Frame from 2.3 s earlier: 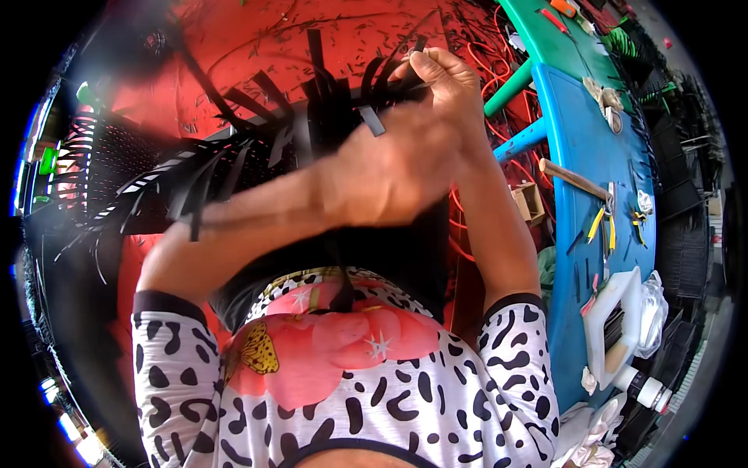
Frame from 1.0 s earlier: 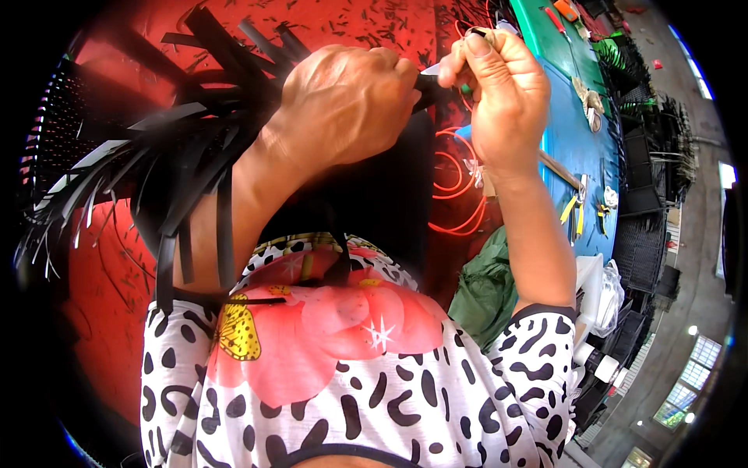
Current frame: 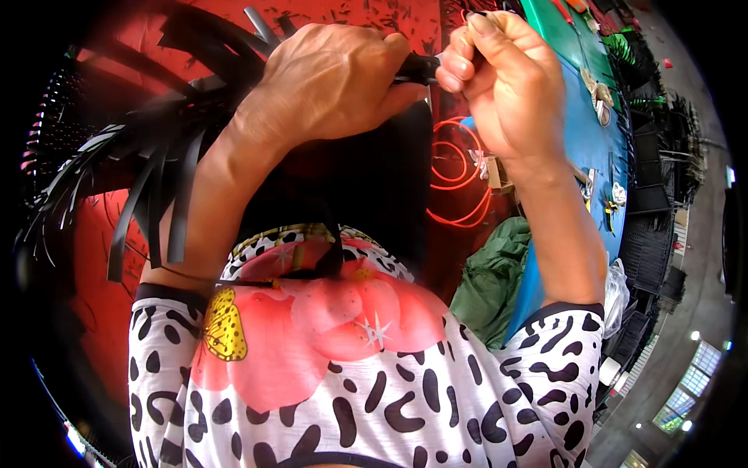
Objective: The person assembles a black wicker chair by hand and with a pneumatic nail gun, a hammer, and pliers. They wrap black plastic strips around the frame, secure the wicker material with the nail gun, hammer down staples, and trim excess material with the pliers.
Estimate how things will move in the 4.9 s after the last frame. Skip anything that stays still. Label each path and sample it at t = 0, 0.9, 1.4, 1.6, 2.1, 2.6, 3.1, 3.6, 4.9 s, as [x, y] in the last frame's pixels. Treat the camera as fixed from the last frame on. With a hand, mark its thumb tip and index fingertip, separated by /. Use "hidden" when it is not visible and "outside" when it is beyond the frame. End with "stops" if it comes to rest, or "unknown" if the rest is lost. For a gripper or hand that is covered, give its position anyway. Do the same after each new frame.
black wicker chair frame: [310, 170] [303, 158] [307, 149] [309, 151] [307, 166] [315, 152] [334, 163] [343, 162] [317, 153]
left hand: [406, 85]/[377, 56] [394, 55]/[380, 43] [381, 56]/[403, 36] [367, 54]/[408, 33] [349, 79]/[402, 37] [369, 119]/[406, 56] [360, 123]/[405, 62] [355, 101]/[402, 56] [336, 78]/[389, 36]
right hand: [483, 15]/[478, 34] outside [372, 16]/[388, 29] [404, 7]/[392, 2] [398, 42]/[385, 32] [393, 64]/[371, 57] [390, 59]/[368, 58] [390, 60]/[366, 68] [364, 75]/[387, 40]

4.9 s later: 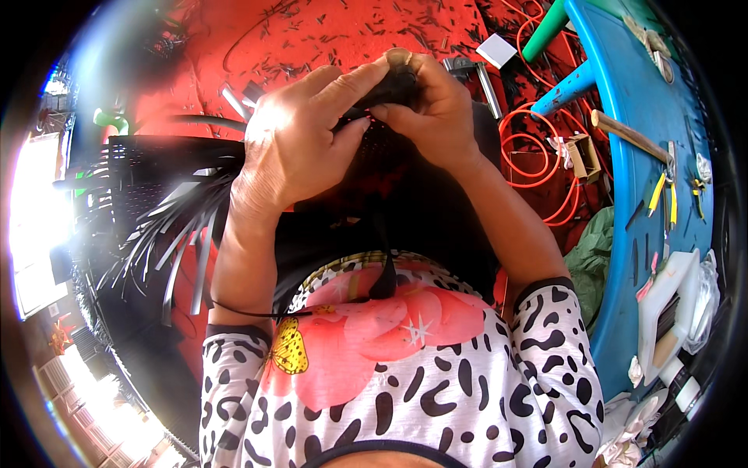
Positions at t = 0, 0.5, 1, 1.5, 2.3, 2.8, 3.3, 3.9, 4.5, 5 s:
black wicker chair frame: [345, 193] [339, 198] [338, 205] [335, 209] [334, 200] [325, 205] [323, 208] [332, 197] [336, 160] [337, 154]
left hand: [345, 118]/[373, 61] [356, 135]/[386, 57] [354, 144]/[389, 59] [360, 148]/[388, 64] [360, 116]/[380, 66] [366, 108]/[378, 69] [384, 107]/[385, 65] [385, 82]/[371, 67] [393, 52]/[384, 47] [390, 47]/[390, 38]
right hand: [371, 106]/[381, 62] [371, 105]/[380, 69] [380, 113]/[374, 80] [385, 109]/[377, 59] [382, 109]/[379, 46] [384, 100]/[382, 63] [387, 95]/[403, 91] [397, 57]/[399, 53] [436, 57]/[454, 41] [401, 66]/[424, 25]

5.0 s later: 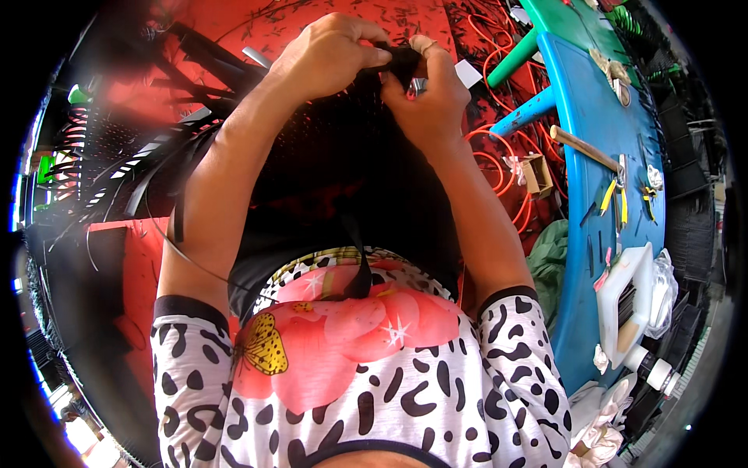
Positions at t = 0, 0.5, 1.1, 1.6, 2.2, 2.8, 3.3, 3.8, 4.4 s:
black wicker chair frame: [316, 146] [322, 150] [315, 141] [313, 142] [327, 132] [315, 128] [320, 131] [369, 93] [366, 89]
grey pneumatic nail gun: [418, 88] [418, 88] [418, 88] [418, 88] [418, 88] [418, 88] [418, 88] [418, 88] [453, 42]
left hand: [381, 52]/[379, 45] [380, 52]/[380, 47] [379, 48]/[373, 46] [382, 43]/[375, 43] [352, 39]/[350, 38] [352, 42]/[345, 40] [351, 56]/[343, 58] [365, 111]/[347, 108] [368, 111]/[355, 98]
right hand: [386, 70]/[415, 37] [385, 69]/[410, 35] [388, 61]/[404, 47] [395, 57]/[396, 47] [404, 80]/[430, 63] [603, 152]/[612, 159] [557, 100]/[569, 86] [417, 114]/[437, 114] [411, 129]/[423, 125]

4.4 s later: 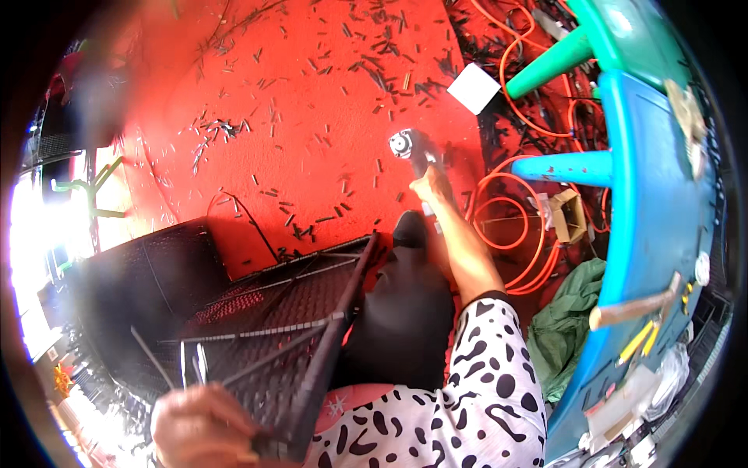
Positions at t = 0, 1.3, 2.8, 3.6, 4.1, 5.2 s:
black wicker chair frame: [275, 333] [278, 307] [286, 305] [240, 397] [252, 408] [233, 422]
grey pneumatic nail gun: [421, 166] outside outside outside [640, 424] outside
large yellow-handled pliers: [645, 335] [645, 335] [645, 335] [645, 335] [645, 335] [696, 347]
left hand: [264, 452]/[248, 442] [346, 274]/[333, 216] [320, 252]/[315, 227] [219, 359]/[220, 353] [229, 371]/[227, 369] [243, 403]/[230, 405]
right hand: [413, 180]/[429, 168] outside outside [598, 374]/[626, 351] [641, 271]/[674, 247] [691, 329]/[717, 307]

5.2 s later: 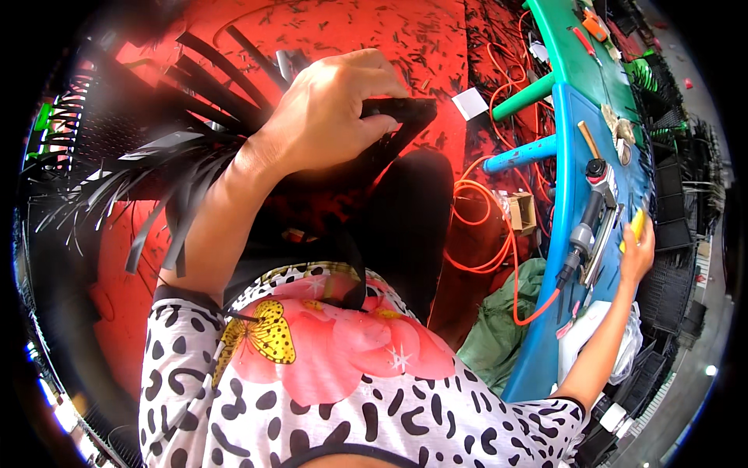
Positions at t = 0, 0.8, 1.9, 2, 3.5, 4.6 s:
black wicker chair frame: [298, 181] [302, 190] [313, 184] [316, 184] [300, 181] [319, 175]
large yellow-handled pliers: [633, 228] [454, 113] [548, 179] [560, 188] [586, 273] [586, 273]
left hand: [376, 116]/[393, 92] [379, 106]/[394, 82] [386, 99]/[393, 76] [389, 98]/[396, 76] [377, 70]/[347, 5] [394, 110]/[373, 95]
right hand: [625, 222]/[643, 214] [499, 143]/[493, 89] [544, 179]/[548, 149] [555, 184]/[560, 156] [395, 107]/[406, 96] [384, 134]/[398, 106]

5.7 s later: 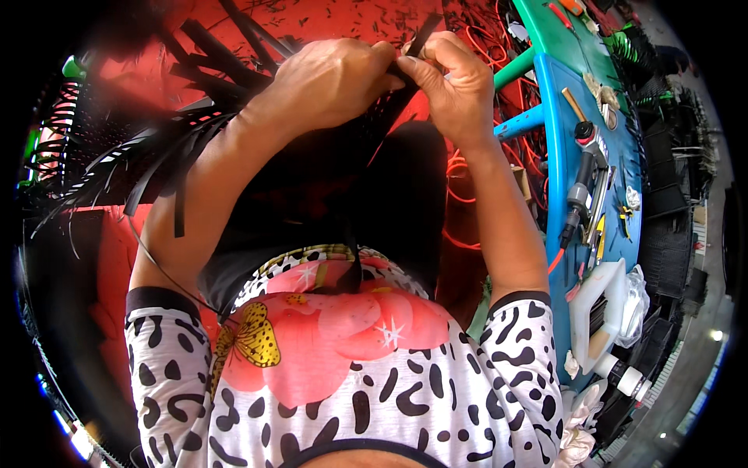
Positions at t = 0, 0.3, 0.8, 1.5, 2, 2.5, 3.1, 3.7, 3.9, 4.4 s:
black wicker chair frame: [304, 158] [290, 160] [290, 196] [304, 197] [318, 191] [320, 195] [314, 204] [313, 204] [311, 201] [326, 200]
left hand: [386, 77]/[372, 55] [377, 87]/[378, 64] [392, 124]/[369, 87] [390, 110]/[365, 94] [371, 102]/[398, 78] [366, 106]/[398, 81] [349, 150]/[395, 92] [356, 140]/[390, 96] [359, 139]/[394, 96] [361, 133]/[397, 93]
right hand: [399, 59]/[408, 50] [414, 48]/[411, 62] [443, 66]/[444, 93] [381, 27]/[396, 45] [376, 68]/[386, 76] [400, 80]/[376, 72] [389, 87]/[368, 81] [382, 98]/[362, 96] [382, 101]/[356, 99] [395, 105]/[364, 102]

